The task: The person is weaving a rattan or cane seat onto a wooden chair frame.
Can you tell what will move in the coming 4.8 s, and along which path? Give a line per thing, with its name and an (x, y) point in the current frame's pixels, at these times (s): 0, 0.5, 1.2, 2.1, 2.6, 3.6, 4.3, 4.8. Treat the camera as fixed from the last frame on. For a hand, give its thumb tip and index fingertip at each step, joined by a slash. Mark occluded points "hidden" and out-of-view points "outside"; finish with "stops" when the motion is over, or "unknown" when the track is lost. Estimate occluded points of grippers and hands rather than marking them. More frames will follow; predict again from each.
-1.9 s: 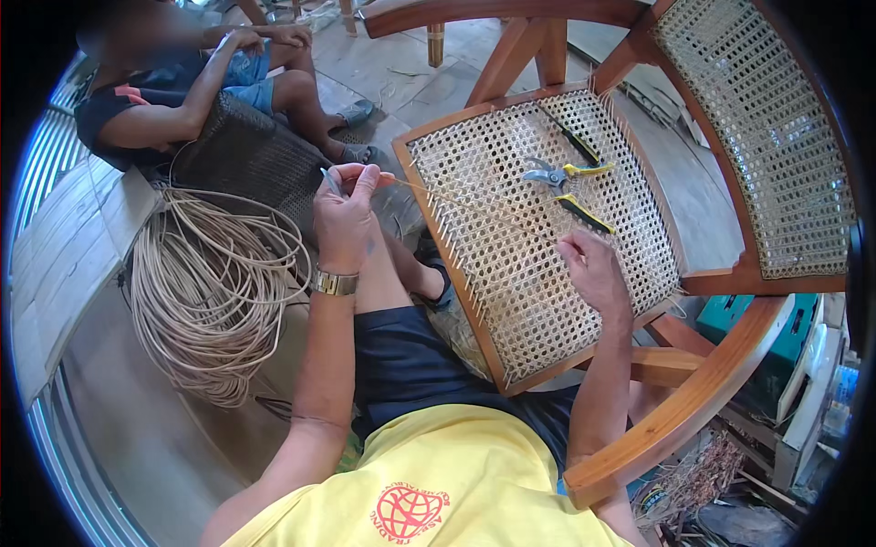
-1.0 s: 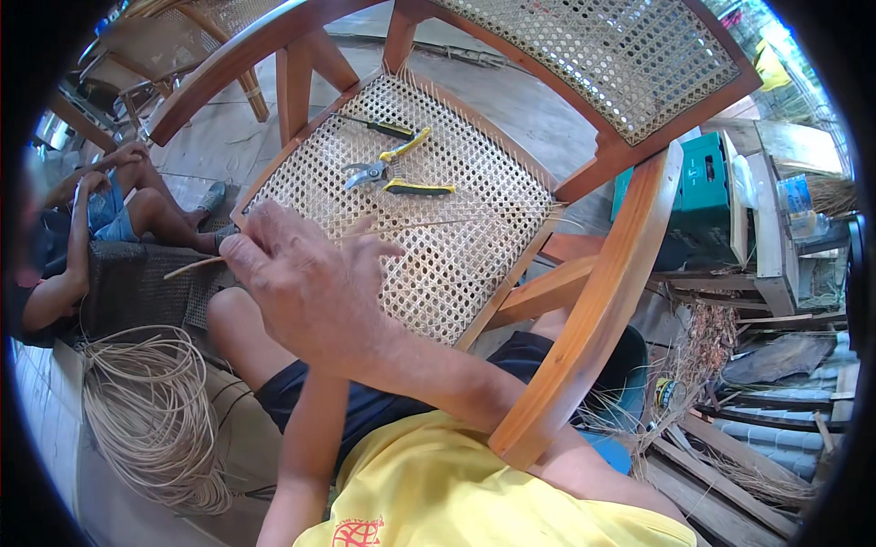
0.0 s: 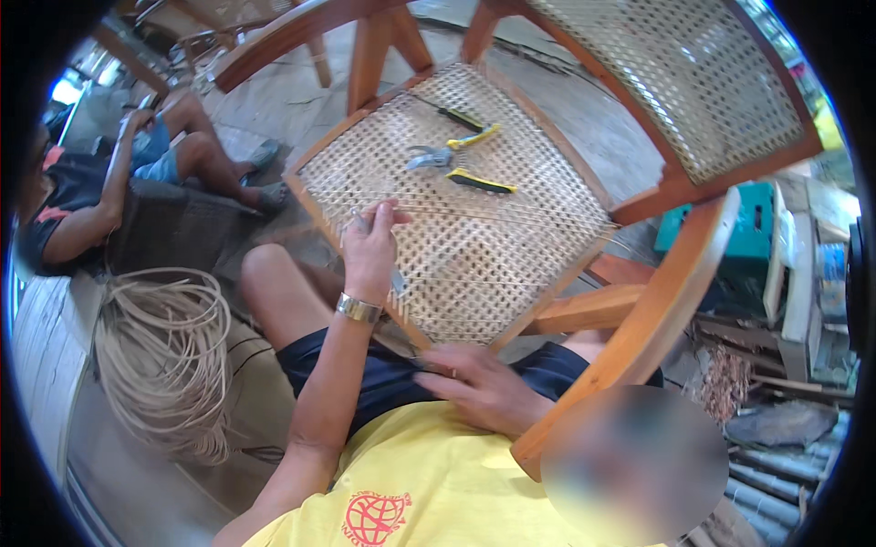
small flat metal weaving tool: (379, 253) (256, 221) (331, 180) (502, 162) (531, 190) (505, 253) (523, 258) hidden
thin rattan strand: (479, 215) (388, 203) (458, 182) (566, 195) (564, 204) (560, 220) (558, 234) (537, 226)
left hand: (386, 206)/(399, 205) (277, 189)/(285, 186) (365, 145)/(368, 143) (532, 170)/(522, 174) (567, 198)/(555, 195) (526, 235)/(519, 243) (537, 243)/(527, 256) (511, 218)/(488, 227)
right hand: (448, 396)/(424, 377) (630, 229)/(627, 219) (580, 218)/(579, 231) (595, 221)/(603, 193) (570, 218)/(568, 204) (577, 216)/(575, 214) (562, 222)/(564, 217) (558, 208)/(560, 200)

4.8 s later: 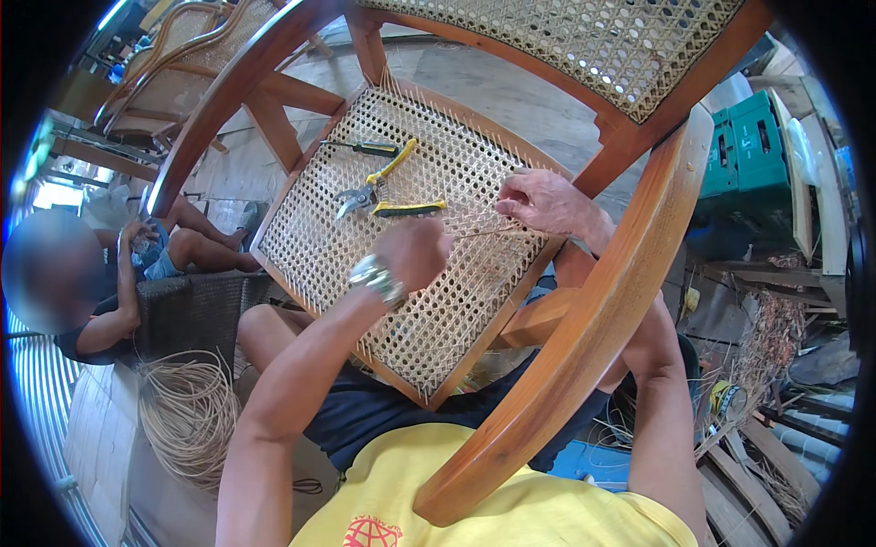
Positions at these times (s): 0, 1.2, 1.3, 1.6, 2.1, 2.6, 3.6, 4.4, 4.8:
small flat metal weaving tool: hidden (475, 263) (473, 267) (472, 260) (435, 267) (341, 218) (421, 238) (428, 226) (429, 222)
thin rattan strand: (482, 232) (499, 232) (500, 232) (493, 236) (477, 235) (452, 237) (453, 241) (489, 228) (474, 240)
left hand: (448, 235)/(428, 250) (479, 247)/(468, 261) (482, 246)/(473, 261) (475, 238)/(472, 259) (459, 243)/(433, 257) (382, 239)/(354, 252) (430, 245)/(417, 247) (436, 240)/(423, 244) (437, 240)/(427, 241)
right hand: (501, 206)/(505, 195) (501, 221)/(507, 215) (500, 222)/(506, 215) (497, 230)/(500, 218) (501, 231)/(500, 225) (524, 220)/(529, 209) (481, 235)/(484, 209) (542, 213)/(560, 209) (525, 214)/(521, 219)

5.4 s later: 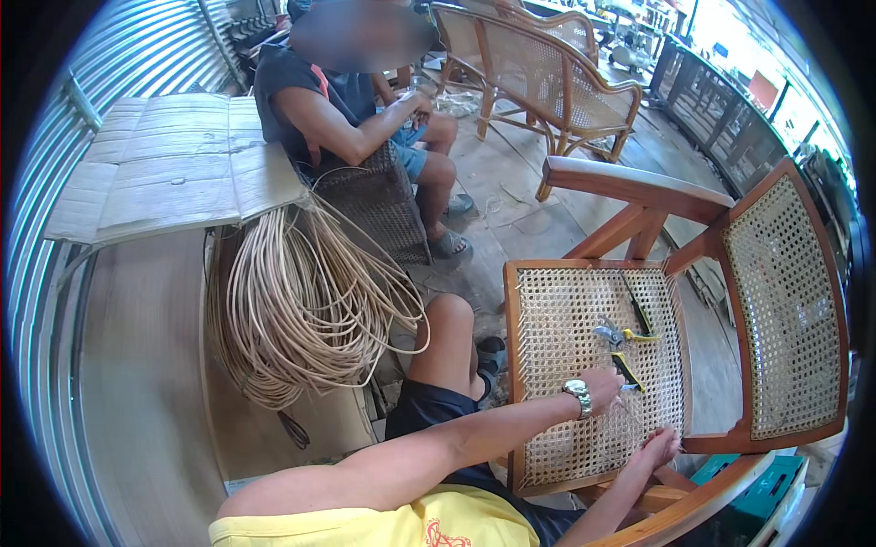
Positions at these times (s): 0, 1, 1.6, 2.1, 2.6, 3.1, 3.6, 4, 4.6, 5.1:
small flat metal weaving tool: (626, 388) (617, 381) (625, 394) (647, 418) (657, 426) (663, 410) (630, 403) (631, 405) (616, 394) (603, 385)
thin rattan strand: (641, 421) (639, 419) (657, 428) (653, 435) (674, 432) (671, 424) (647, 427) (651, 430) (634, 423) (630, 414)
left hand: (616, 401)/(613, 391) (614, 398)/(602, 388) (638, 409)/(630, 397) (640, 415)/(635, 420) (677, 429)/(673, 432) (686, 411)/(685, 408) (629, 411)/(620, 402) (627, 411)/(617, 402) (611, 416)/(587, 398) (604, 393)/(589, 383)
right hand: (670, 426)/(668, 425) (625, 438)/(654, 438) (678, 502)/(676, 491) (659, 447)/(651, 445) (685, 428)/(676, 428) (668, 428)/(661, 420) (679, 424)/(667, 432) (673, 438)/(667, 449) (647, 436)/(652, 430) (647, 439)/(648, 429)

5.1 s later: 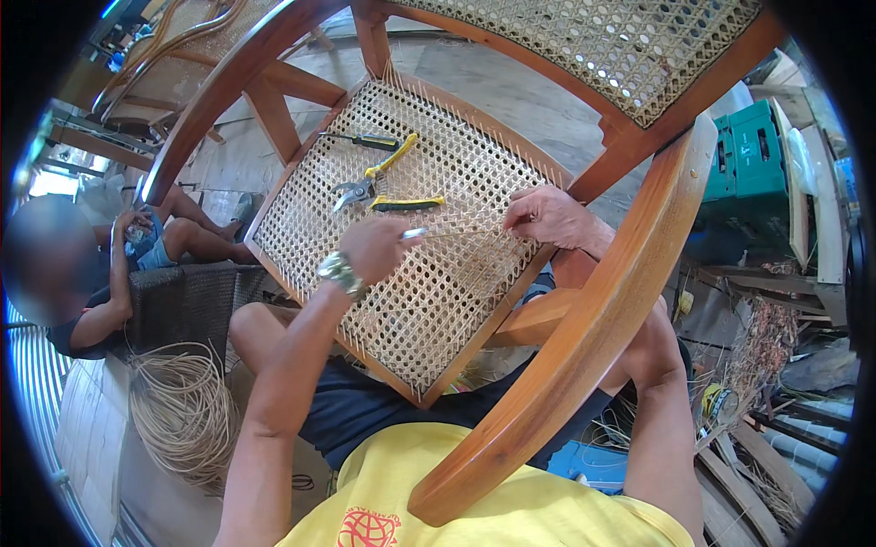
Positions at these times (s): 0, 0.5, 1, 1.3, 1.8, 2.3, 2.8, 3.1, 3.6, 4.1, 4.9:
small flat metal weaving tool: (409, 235) (326, 254) (316, 255) (319, 252) (257, 242) (205, 272) (458, 225) (452, 228) (442, 234) (469, 247) (476, 252)
thin rattan strand: (468, 230) (456, 233) (456, 236) (446, 237) (369, 239) (307, 246) (461, 224) (458, 216) (477, 234) (491, 226) (490, 223)
left hand: (418, 241)/(396, 248) (346, 256)/(326, 267) (336, 255)/(320, 268) (335, 253)/(319, 262) (275, 255)/(259, 259) (221, 252)/(226, 252) (460, 267)/(467, 250) (520, 291)/(522, 274) (435, 255)/(439, 246) (459, 247)/(465, 259) (472, 250)/(468, 250)
right hand: (516, 234)/(507, 224) (575, 228)/(577, 218) (575, 221)/(591, 197) (583, 221)/(598, 190) (571, 392)/(567, 369) (412, 236)/(415, 221) (490, 53)/(483, 44) (414, 163)/(414, 156) (512, 222)/(507, 217) (521, 222)/(516, 220) (503, 200)/(505, 203)

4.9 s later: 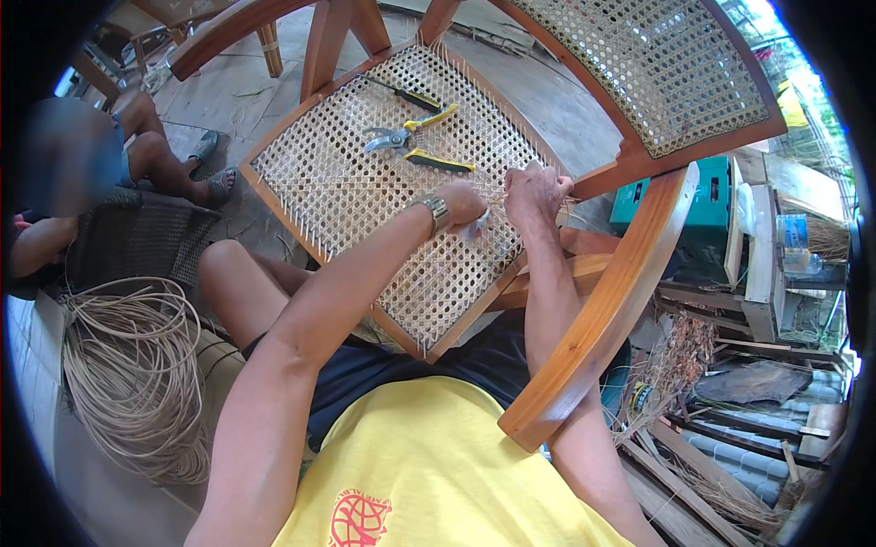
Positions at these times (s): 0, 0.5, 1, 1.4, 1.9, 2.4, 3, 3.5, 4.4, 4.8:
small flat metal weaving tool: (475, 224) (470, 222) (465, 220) (461, 218) (466, 221) (456, 223) (476, 208) (469, 210) (454, 212) (453, 211)
thin rattan strand: (497, 200) (492, 187) (471, 189) (487, 197) (490, 201) (481, 193) (483, 199) (445, 195) (476, 199) (469, 196)
left hand: (472, 221)/(467, 221) (478, 207)/(463, 207) (459, 187)/(431, 199) (459, 211)/(450, 223) (470, 208)/(465, 222) (464, 215)/(451, 214) (470, 198)/(450, 203) (422, 199)/(393, 207) (460, 206)/(443, 216) (456, 221)/(440, 215)
right hand: (518, 183)/(515, 186) (498, 173)/(500, 168) (477, 189)/(481, 185) (492, 197)/(501, 195) (510, 189)/(514, 183) (504, 191)/(497, 184) (494, 198)/(490, 194) (463, 165)/(460, 164) (487, 188)/(489, 186) (476, 198)/(482, 195)

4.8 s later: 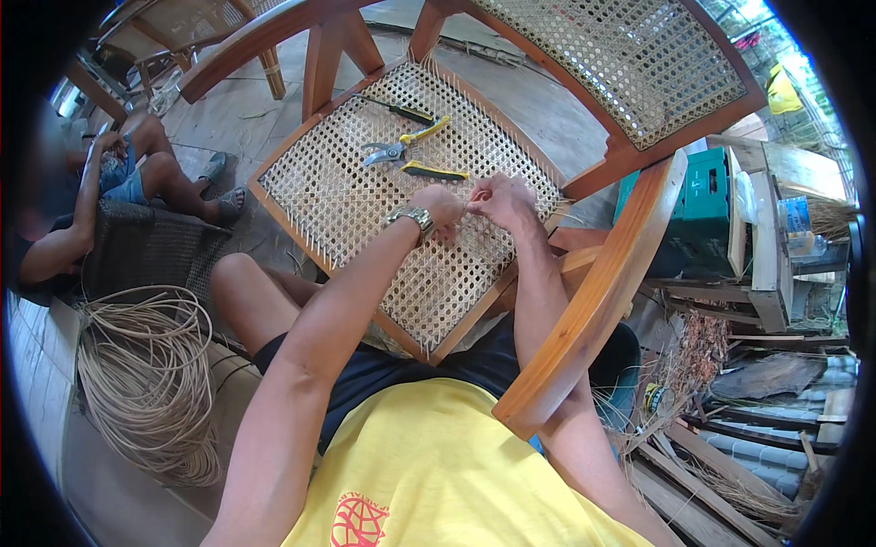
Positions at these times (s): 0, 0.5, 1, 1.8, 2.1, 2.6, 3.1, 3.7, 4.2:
small flat metal weaving tool: (452, 219) (416, 208) (375, 196) (438, 224) (436, 223) (428, 219) (441, 215) (433, 207) (425, 199)
thin rattan strand: (467, 204) (421, 205) (410, 210) (461, 207) (453, 208) (451, 205) (451, 208) (448, 215) (463, 206)
left hand: (456, 229)/(440, 224) (377, 211)/(350, 228) (369, 201)/(367, 209) (440, 213)/(428, 226) (439, 215)/(426, 227) (433, 190)/(434, 217) (439, 211)/(410, 217) (389, 218)/(368, 227) (428, 212)/(412, 211)
right hand: (473, 206)/(479, 202) (469, 203)/(466, 196) (443, 212)/(442, 209) (476, 197)/(473, 195) (469, 200)/(464, 200) (453, 192)/(464, 199) (463, 205)/(460, 206) (492, 285)/(493, 270) (508, 174)/(507, 177)

